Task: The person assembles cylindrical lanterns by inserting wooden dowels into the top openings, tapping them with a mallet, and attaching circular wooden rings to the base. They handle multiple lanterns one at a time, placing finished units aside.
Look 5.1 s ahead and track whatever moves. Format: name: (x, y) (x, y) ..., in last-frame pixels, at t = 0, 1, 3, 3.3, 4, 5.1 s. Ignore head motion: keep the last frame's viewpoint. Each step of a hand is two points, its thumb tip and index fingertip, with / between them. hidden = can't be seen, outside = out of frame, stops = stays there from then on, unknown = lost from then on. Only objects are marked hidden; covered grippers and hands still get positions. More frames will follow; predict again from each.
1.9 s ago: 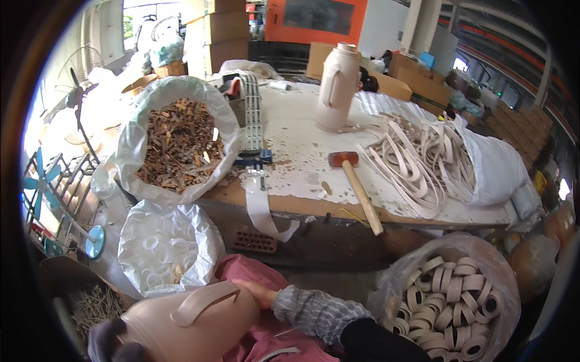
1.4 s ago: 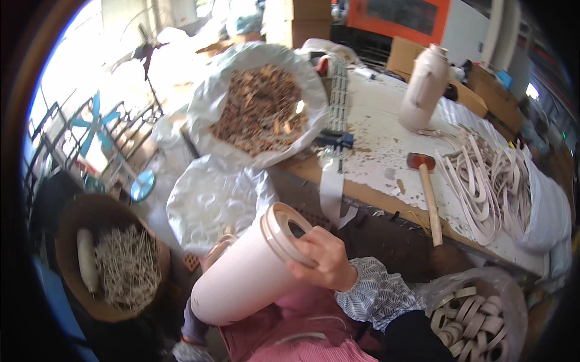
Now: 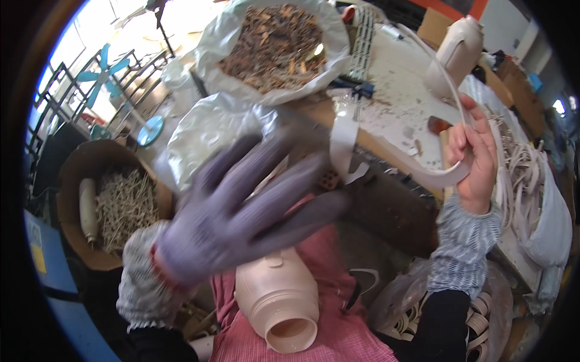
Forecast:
pink thermos shell with side handle: (275, 290) (255, 280) (427, 39) stops
pink U-shaped carrying strap: (458, 113) (249, 190) hidden hidden hidden hidden
long wooden stick: hidden hidden hidden (224, 310) (224, 310) (190, 334)
narrow dark label sticker: hidden hidden hidden hidden (402, 100) (290, 144)
left hand: (300, 215)/(328, 196) (229, 259)/(228, 250) (170, 301)/(170, 298) (199, 356)/(199, 355) (234, 336)/(235, 328) (184, 331)/(179, 329)
right hand: (467, 123)/(454, 96) (288, 254)/(282, 242) (377, 109)/(376, 95) (396, 109)/(394, 104) (412, 99)/(412, 97) (302, 140)/(300, 137)

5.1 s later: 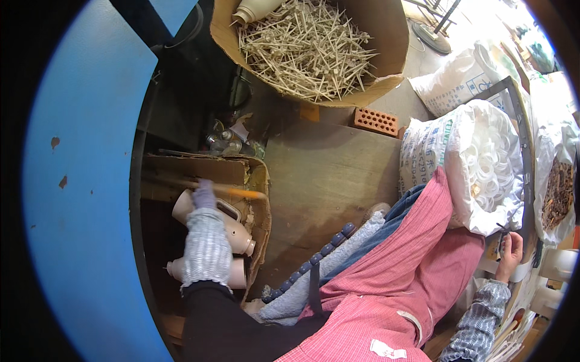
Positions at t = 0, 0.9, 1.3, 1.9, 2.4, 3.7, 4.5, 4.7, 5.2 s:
pink thermos shell with side handle: (219, 226) (449, 193) (410, 229) (409, 210) (404, 218) (390, 206) (328, 168) (322, 173) (364, 15)
narrow dark label sticker: (502, 229) hidden hidden (477, 258) (480, 246) (469, 273) hidden hidden hidden
left hand: (217, 188)/(214, 181) (409, 322)/(424, 318) (545, 254)/(547, 243) (510, 207)/(513, 184) (477, 239)/(504, 208) (515, 201)/(507, 191) (506, 246)/(500, 225) (494, 237)/(472, 241) unknown
right hand: (509, 241)/(510, 238) (506, 209)/(494, 185) (476, 242)/(471, 224) (483, 264)/(482, 264) (482, 250)/(479, 252) (482, 264)/(481, 250) (496, 160)/(497, 152) (485, 147)/(484, 138) (519, 250)/(514, 252)

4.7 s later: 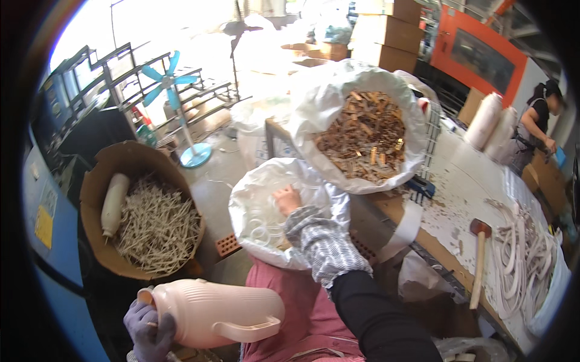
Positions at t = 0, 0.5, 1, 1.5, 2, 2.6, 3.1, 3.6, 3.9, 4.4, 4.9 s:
pink thermos shell with side handle: (216, 312) (147, 213) (293, 247) (292, 250) (295, 254) (295, 333) (318, 334) (314, 338) (320, 335) (304, 319) (291, 326)
small copper-colored trim piece: hidden hidden hidden hidden hidden hidden (328, 267) (301, 302) (314, 302) hidden hidden
small copper-colored trim piece: hidden hidden hidden hidden hidden hidden hidden hidden hidden (358, 172) (292, 348)
left hand: (165, 314)/(160, 321) (156, 238)/(139, 236) (351, 260)/(348, 210) (345, 275)/(349, 224) (351, 283)/(359, 239) (225, 325)/(227, 311) (300, 310)/(304, 296) (297, 310)/(301, 304) (304, 304)/(302, 304) (281, 346)/(289, 327) (281, 359)/(279, 339)
right hand: (278, 198)/(274, 192) (354, 233)/(354, 237) (366, 245)/(361, 232) (337, 260)/(334, 255) (344, 273)/(342, 270) (374, 166)/(378, 163) (338, 267)/(341, 259) (312, 306)/(312, 300) (332, 241)/(333, 237) (362, 185)/(364, 182) (307, 352)/(302, 347)

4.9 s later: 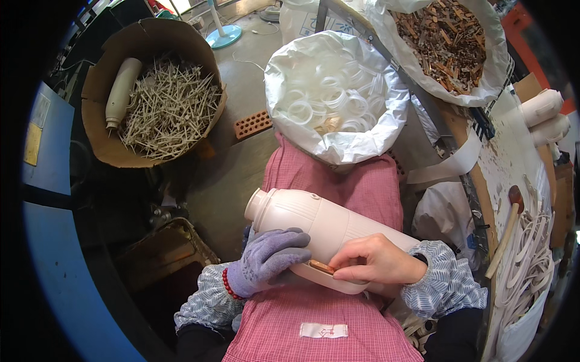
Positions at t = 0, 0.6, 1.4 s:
pink thermos shell with side handle: (326, 235) (382, 239) (445, 216)
red-headed mallet with wooden handle: (508, 226) (508, 226) (516, 195)
left hand: (300, 278)/(309, 252) (324, 230)/(339, 188) (420, 135)/(432, 124)
right hand: (338, 277)/(333, 267) (406, 250)/(408, 226) (502, 197)/(499, 197)

